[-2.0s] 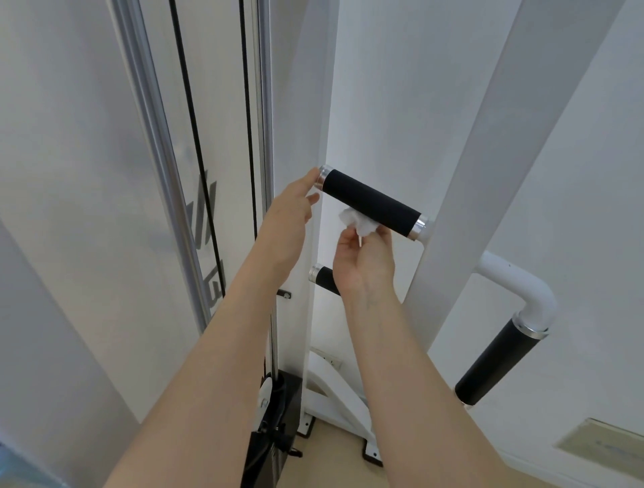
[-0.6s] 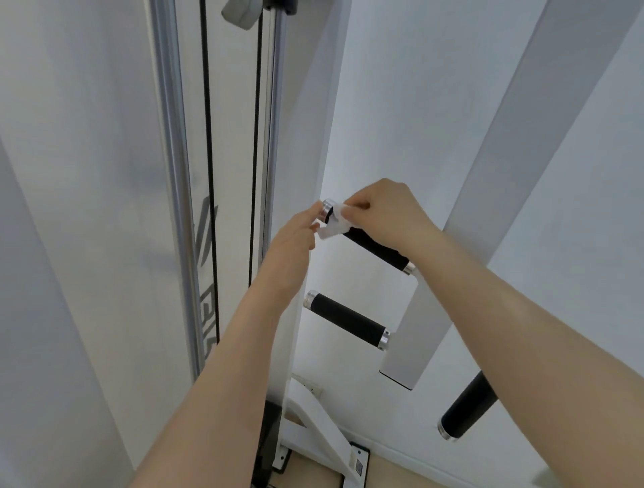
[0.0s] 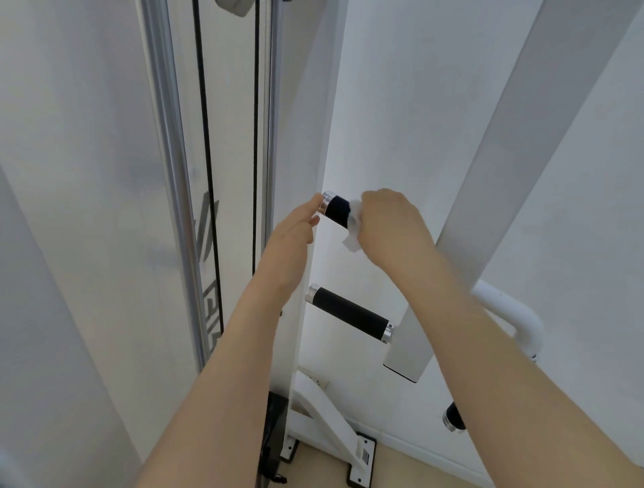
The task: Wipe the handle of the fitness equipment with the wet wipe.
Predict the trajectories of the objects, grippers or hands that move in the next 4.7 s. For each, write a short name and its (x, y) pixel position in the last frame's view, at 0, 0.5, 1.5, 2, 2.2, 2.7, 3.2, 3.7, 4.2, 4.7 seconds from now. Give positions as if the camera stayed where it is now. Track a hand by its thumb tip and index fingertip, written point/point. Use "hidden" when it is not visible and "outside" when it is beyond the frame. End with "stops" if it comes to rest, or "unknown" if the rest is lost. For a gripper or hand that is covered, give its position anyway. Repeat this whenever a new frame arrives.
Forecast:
white wet wipe: (353, 225) (353, 328) outside hidden hidden hidden hidden hidden hidden hidden
left hand: (320, 207)/(323, 196) (326, 201)/(325, 199) outside unknown
right hand: (362, 223)/(363, 219) (396, 244)/(388, 210) outside unknown

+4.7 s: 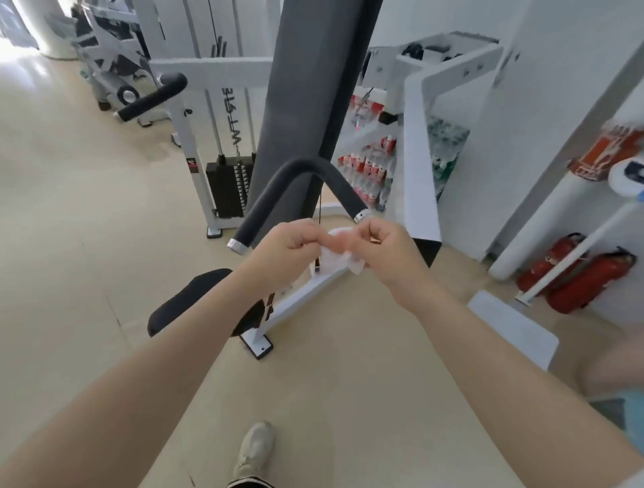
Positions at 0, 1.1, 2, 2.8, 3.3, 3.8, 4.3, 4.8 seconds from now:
white wet wipe: (340, 254) (380, 239) hidden (295, 219) (310, 256) (292, 290) (319, 229) (289, 247)
left hand: (314, 244)/(344, 249) (331, 177)/(348, 173) (262, 200)/(282, 189) (265, 188)/(281, 192) (256, 193)/(272, 185) (270, 185)/(286, 166) (270, 185)/(283, 165) (271, 183)/(286, 170)
right hand: (334, 229)/(351, 250) (347, 210)/(358, 200) (285, 193)/(269, 192) (272, 208)/(260, 204) (266, 221)/(255, 211) (264, 232)/(259, 251) (283, 196)/(276, 185) (275, 194)/(279, 173)

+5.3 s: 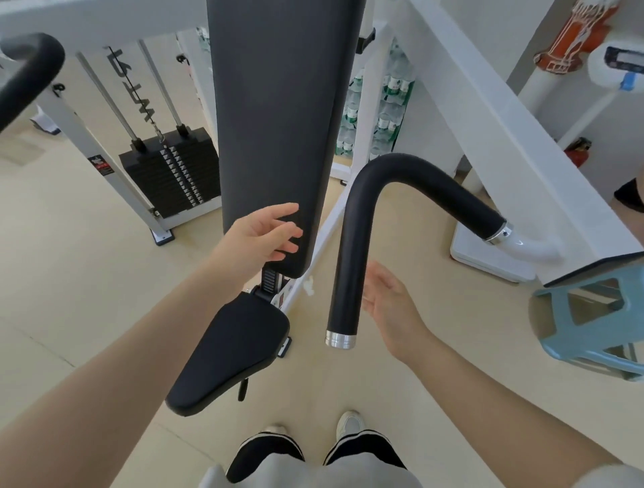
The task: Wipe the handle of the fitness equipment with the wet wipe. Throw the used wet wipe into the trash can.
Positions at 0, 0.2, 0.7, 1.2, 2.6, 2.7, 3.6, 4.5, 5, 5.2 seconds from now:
white wet wipe: (308, 287) (308, 287) (308, 287) hidden (315, 286) (316, 286) (482, 371) outside outside outside
left hand: (292, 223)/(301, 203) (263, 260)/(275, 249) (281, 289)/(292, 285) (402, 356)/(407, 351) (319, 297)/(317, 289) (319, 297)/(316, 291) (483, 376)/(488, 372) outside outside outside
right hand: (360, 266)/(346, 260) (330, 284)/(316, 286) (357, 292)/(347, 292) (502, 375)/(491, 374) (346, 297)/(342, 294) (346, 298)/(342, 294) (492, 382)/(496, 381) outside outside outside

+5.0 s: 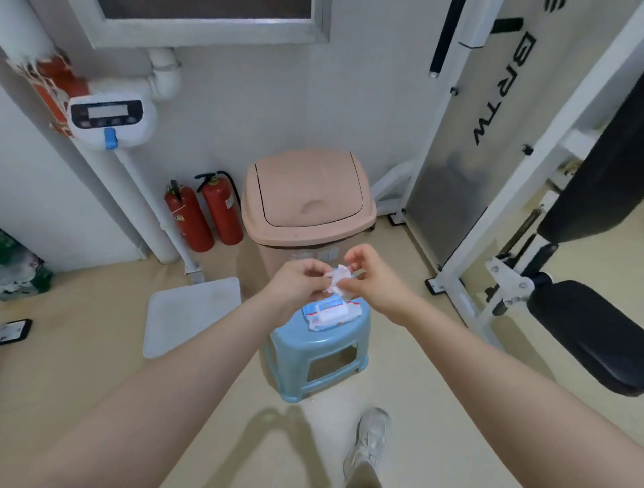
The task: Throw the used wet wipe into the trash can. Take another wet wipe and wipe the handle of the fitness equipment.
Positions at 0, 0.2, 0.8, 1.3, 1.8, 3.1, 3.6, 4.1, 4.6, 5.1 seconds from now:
white wet wipe: (339, 280) (336, 220) (331, 205) (336, 208) hidden hidden hidden hidden hidden hidden
pink trash can swing lid: (308, 188) (308, 188) (311, 181) (319, 211) stops
left hand: (331, 282)/(333, 277) (331, 220)/(330, 216) (297, 209)/(298, 197) (304, 245)/(304, 241) (322, 317)/(311, 307) (326, 338)/(323, 319) (324, 319)/(322, 303) (323, 321)/(322, 306) stops
right hand: (341, 283)/(342, 265) (335, 223)/(336, 217) (334, 215)/(328, 215) (332, 245)/(333, 247) (336, 313)/(328, 303) (333, 308)/(328, 304) (337, 303)/(338, 310) (329, 304)/(331, 305) (332, 302)/(332, 305) (341, 307)/(342, 306)

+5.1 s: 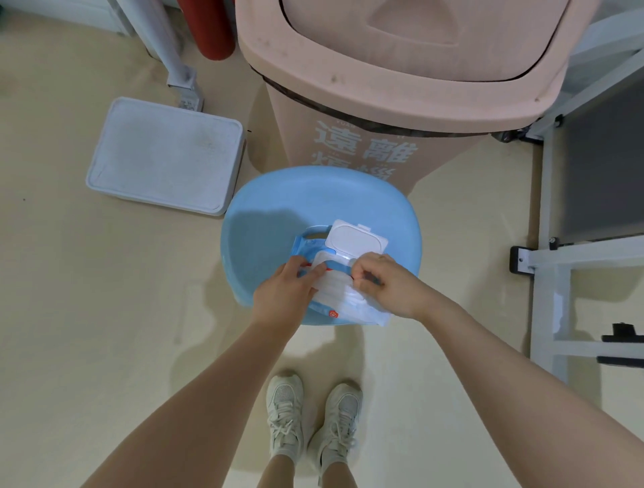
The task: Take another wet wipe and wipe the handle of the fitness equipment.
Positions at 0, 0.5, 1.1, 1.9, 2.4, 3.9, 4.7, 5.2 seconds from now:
white wet wipe: hidden (346, 271) (341, 268) (345, 266) (379, 257) (337, 296) (343, 284) (365, 290)
blue and white wet wipe pack: (340, 280) (339, 278) (337, 279) (336, 279) (342, 275) (347, 264) stops
left hand: (312, 286)/(323, 261) (309, 309)/(320, 279) (309, 321)/(324, 288) (312, 296)/(325, 270) (314, 291)/(326, 260) (319, 279)/(301, 272) (307, 273)/(304, 267) (276, 293)/(277, 275)
right hand: (359, 279)/(360, 285) (360, 268)/(359, 272) (359, 266)/(357, 262) (363, 258)/(361, 267) (425, 252)/(414, 251) (336, 281)/(317, 273) (373, 260)/(373, 259) (443, 284)/(437, 269)

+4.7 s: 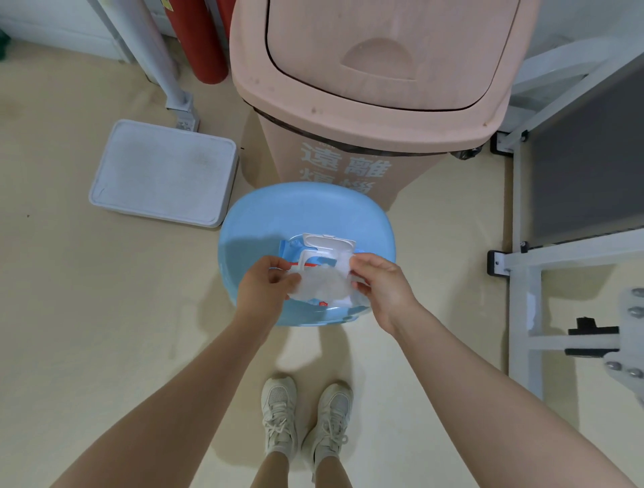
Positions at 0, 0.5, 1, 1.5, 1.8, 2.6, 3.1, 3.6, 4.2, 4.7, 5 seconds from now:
white wet wipe: (324, 283) (342, 287) (336, 288) (327, 274) (323, 285) (363, 315) (349, 307) hidden hidden hidden hidden
blue and white wet wipe pack: (322, 268) (322, 268) (322, 268) (322, 268) (331, 266) (345, 261) (336, 270) stops
left hand: (293, 274)/(291, 269) (267, 292)/(267, 276) (312, 272)/(318, 263) (312, 266)/(314, 262) (314, 262)/(317, 265) (327, 277)/(332, 275) (320, 272)/(329, 258) unknown
right hand: (349, 261)/(349, 260) (409, 281)/(403, 268) (329, 298)/(328, 272) (329, 275)/(335, 280) (332, 307)/(334, 282) (371, 279)/(377, 257) (329, 284)/(324, 274) unknown

